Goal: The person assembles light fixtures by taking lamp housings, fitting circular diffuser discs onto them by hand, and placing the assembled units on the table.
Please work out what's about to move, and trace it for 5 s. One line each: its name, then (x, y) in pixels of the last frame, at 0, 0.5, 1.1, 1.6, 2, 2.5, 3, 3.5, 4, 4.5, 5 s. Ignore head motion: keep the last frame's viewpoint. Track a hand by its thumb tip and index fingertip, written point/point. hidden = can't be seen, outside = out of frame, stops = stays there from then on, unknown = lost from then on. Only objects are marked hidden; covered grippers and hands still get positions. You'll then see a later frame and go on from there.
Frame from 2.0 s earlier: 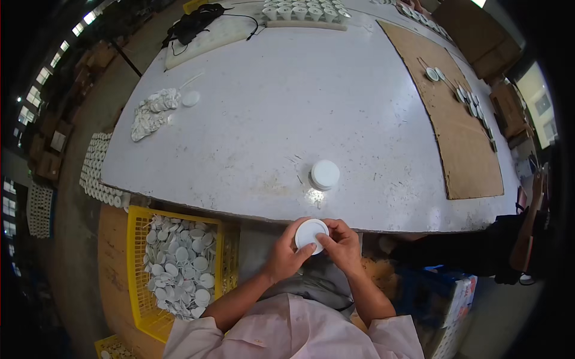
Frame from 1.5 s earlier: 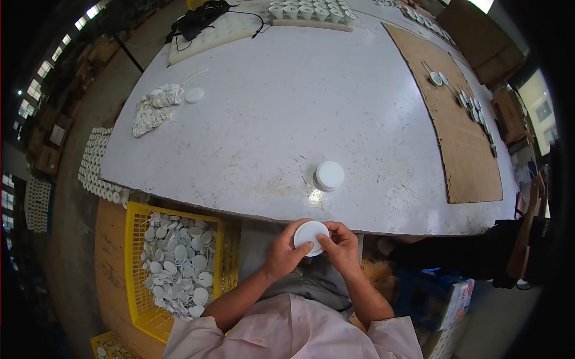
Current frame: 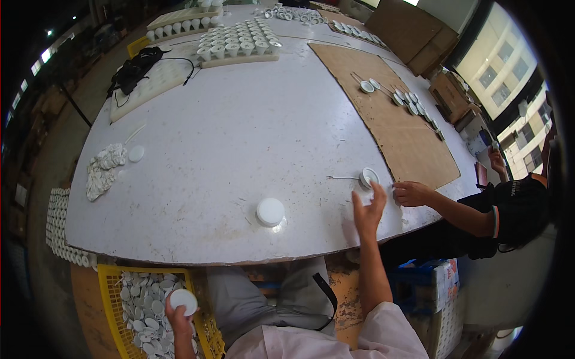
white round lamp housing: (368, 178) (375, 190) (252, 282) (248, 286) (262, 282) (263, 282) (265, 264) (263, 272) (261, 273) (208, 288) hidden
white diffuser disc: (270, 211) (270, 211) (270, 211) (288, 206) (277, 209) (300, 207) (268, 265) (264, 271) (262, 272) (208, 287) hidden
left hand: (183, 308)/(178, 292) (170, 318)/(166, 313) (268, 295)/(250, 265) (264, 298)/(245, 271) (273, 297)/(256, 268) (273, 296)/(257, 269) (277, 281)/(261, 250) (263, 271)/(260, 256) (259, 270)/(258, 257) (205, 291)/(200, 277) (145, 329)/(134, 327)
right hand: (353, 197)/(370, 185) (366, 196)/(383, 183) (269, 269)/(271, 241) (292, 205)/(298, 200) (290, 205)/(292, 205) (307, 213)/(303, 207) (287, 273)/(278, 267) (278, 283)/(272, 275) (274, 284)/(269, 277) (272, 271)/(267, 259) (297, 216)/(300, 203)

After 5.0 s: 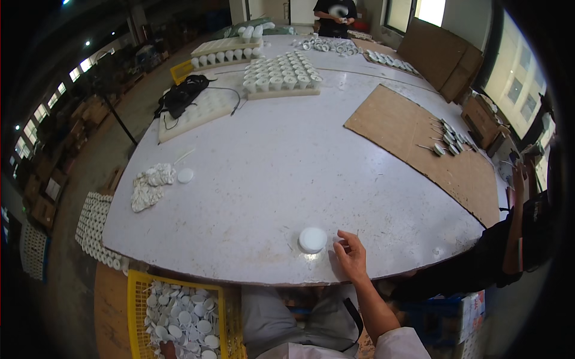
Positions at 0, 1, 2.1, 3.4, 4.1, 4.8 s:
white round lamp housing: hidden hidden (410, 198) (294, 303) (303, 299) (301, 291)
white diffuser disc: (313, 239) (313, 239) (313, 239) (331, 238) (338, 256) (301, 291)
left hand: (165, 335)/(154, 332) (254, 253)/(255, 245) (256, 255)/(258, 249) (300, 318)/(291, 290) (307, 313)/(301, 287) (306, 307)/(297, 277)
right hand: (335, 246)/(338, 234) (351, 243)/(353, 237) (398, 203)/(420, 191) (336, 235)/(338, 232) (344, 257)/(341, 255) (313, 303)/(305, 294)

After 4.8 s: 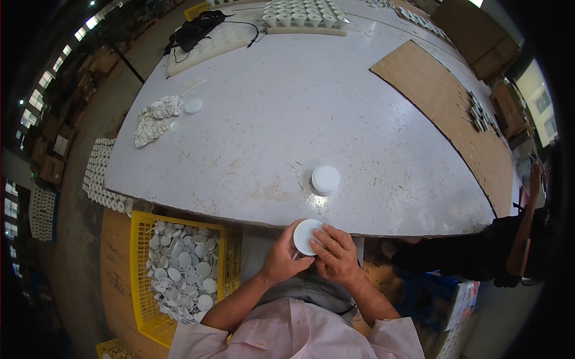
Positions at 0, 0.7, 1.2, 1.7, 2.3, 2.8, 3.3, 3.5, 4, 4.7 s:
white round lamp housing: (309, 237) (297, 244) (181, 264) hidden hidden hidden hidden hidden hidden hidden
white diffuser disc: (309, 237) (297, 244) (181, 264) hidden hidden hidden hidden hidden hidden hidden
white round lamp housing: hidden hidden (450, 166) (442, 161) (328, 233) (295, 249) (299, 251) (298, 248) (311, 243) (309, 229)
white diffuser disc: (326, 179) (326, 179) (326, 179) (326, 179) (326, 179) (332, 179) (336, 175) (352, 181) (363, 207) (341, 219)
left hand: (312, 256)/(306, 221) (290, 246)/(291, 230) (177, 268)/(170, 262) (188, 265)/(185, 260) (330, 248)/(320, 210) (306, 262)/(293, 232) (309, 265)/(300, 234) (309, 265)/(297, 235) (310, 257)/(303, 230) (312, 243)/(303, 214)
right hand: (320, 252)/(313, 241) (308, 259)/(302, 251) (380, 203)/(384, 190) (435, 162)/(452, 165) (329, 246)/(340, 213) (335, 186)/(345, 173) (341, 178)/(348, 171) (357, 183)/(358, 180) (360, 207)/(360, 201) (346, 225)/(347, 218)

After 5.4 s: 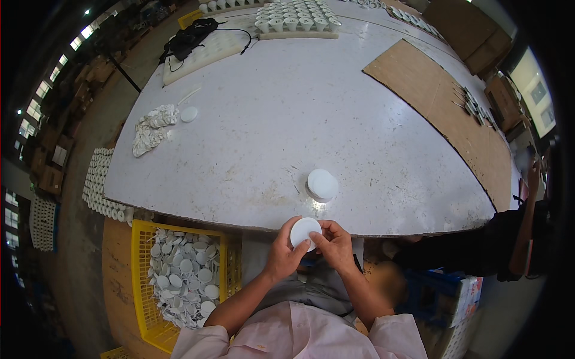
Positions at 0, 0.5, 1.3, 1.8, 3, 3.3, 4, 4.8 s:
white round lamp housing: hidden hidden (439, 152) (430, 152) (287, 248) (293, 247) (306, 241) (309, 236)
white diffuser disc: (323, 184) (323, 184) (323, 184) (323, 184) (323, 184) (332, 188) (360, 210) (312, 236)
left hand: (308, 242)/(300, 220) (297, 242)/(294, 221) (183, 285)/(180, 279) (228, 269)/(226, 263) (299, 260)/(288, 241) (303, 260)/(292, 239) (315, 260)/(305, 231) (316, 251)/(305, 220)
right hand: (312, 233)/(314, 226) (306, 234)/(310, 229) (414, 184)/(428, 177) (419, 171)/(425, 179) (335, 187)/(345, 174) (340, 188)/(343, 184) (363, 219)/(363, 214) (317, 237)/(318, 226)

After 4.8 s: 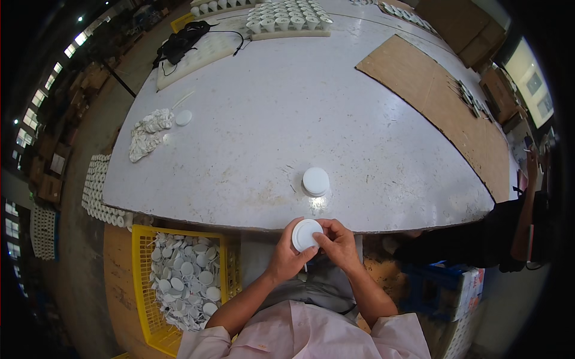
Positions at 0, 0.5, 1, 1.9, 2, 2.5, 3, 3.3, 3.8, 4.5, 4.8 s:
white round lamp housing: (306, 235) (304, 239) (274, 251) hidden hidden hidden hidden hidden hidden hidden hidden
white diffuser disc: (309, 235) (304, 239) (275, 251) hidden hidden hidden hidden hidden hidden hidden hidden
white round lamp housing: hidden hidden (447, 158) (415, 150) (400, 163) (368, 223) (315, 241) (283, 236) (284, 240) (314, 232) (312, 228)
white diffuser disc: (315, 180) (315, 180) (315, 180) (315, 180) (315, 180) (315, 180) (315, 180) (315, 180) (331, 180) (352, 203) (345, 215)
left hand: (314, 249)/(301, 220) (304, 244)/(299, 223) (271, 259)/(268, 236) (222, 260)/(223, 255) (244, 257)/(244, 251) (346, 265)/(339, 237) (327, 258)/(310, 226) (304, 249)/(283, 225) (305, 254)/(286, 228) (314, 250)/(299, 221) (312, 244)/(294, 214)
right hand: (315, 235)/(315, 225) (308, 237)/(311, 230) (323, 231)/(325, 225) (413, 189)/(417, 191) (409, 203)/(412, 204) (364, 269)/(361, 265) (325, 279)/(326, 273) (331, 199)/(339, 187) (341, 177)/(345, 178) (355, 209)/(356, 203) (349, 226)/(350, 217)

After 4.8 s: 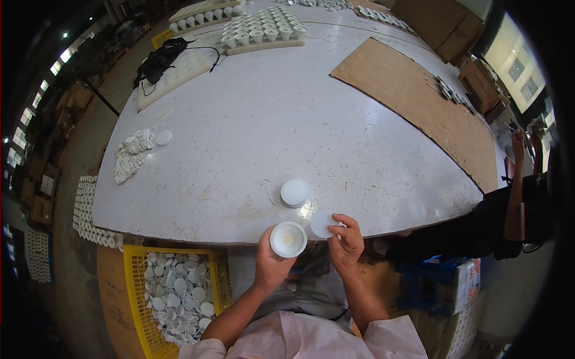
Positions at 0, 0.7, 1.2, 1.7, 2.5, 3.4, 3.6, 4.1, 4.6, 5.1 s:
white round lamp housing: (288, 240) (284, 246) (276, 245) (185, 283) hidden hidden hidden hidden hidden hidden
white diffuser disc: (324, 223) (291, 243) (284, 243) (189, 283) hidden hidden hidden hidden hidden hidden
white round lamp housing: hidden hidden hidden hidden (443, 163) (401, 157) (347, 201) (263, 247) (264, 254) (273, 253)
white diffuser disc: (296, 191) (296, 191) (296, 191) (296, 191) (296, 191) (296, 191) (296, 191) (296, 191) (302, 190) (320, 200)
left hand: (296, 254)/(276, 226) (293, 250)/(282, 230) (282, 247)/(276, 231) (191, 288)/(183, 278) (212, 244)/(213, 239) (278, 263)/(277, 254) (316, 252)/(304, 223) (285, 260)/(262, 233) (285, 267)/(264, 241) (288, 267)/(273, 241)
right hand: (331, 234)/(331, 225) (297, 242)/(300, 231) (289, 242)/(296, 235) (352, 205)/(352, 199) (360, 212)/(362, 207) (389, 170)/(415, 150) (335, 223)/(363, 183) (286, 251)/(288, 220) (309, 189)/(319, 184) (329, 202)/(325, 201)

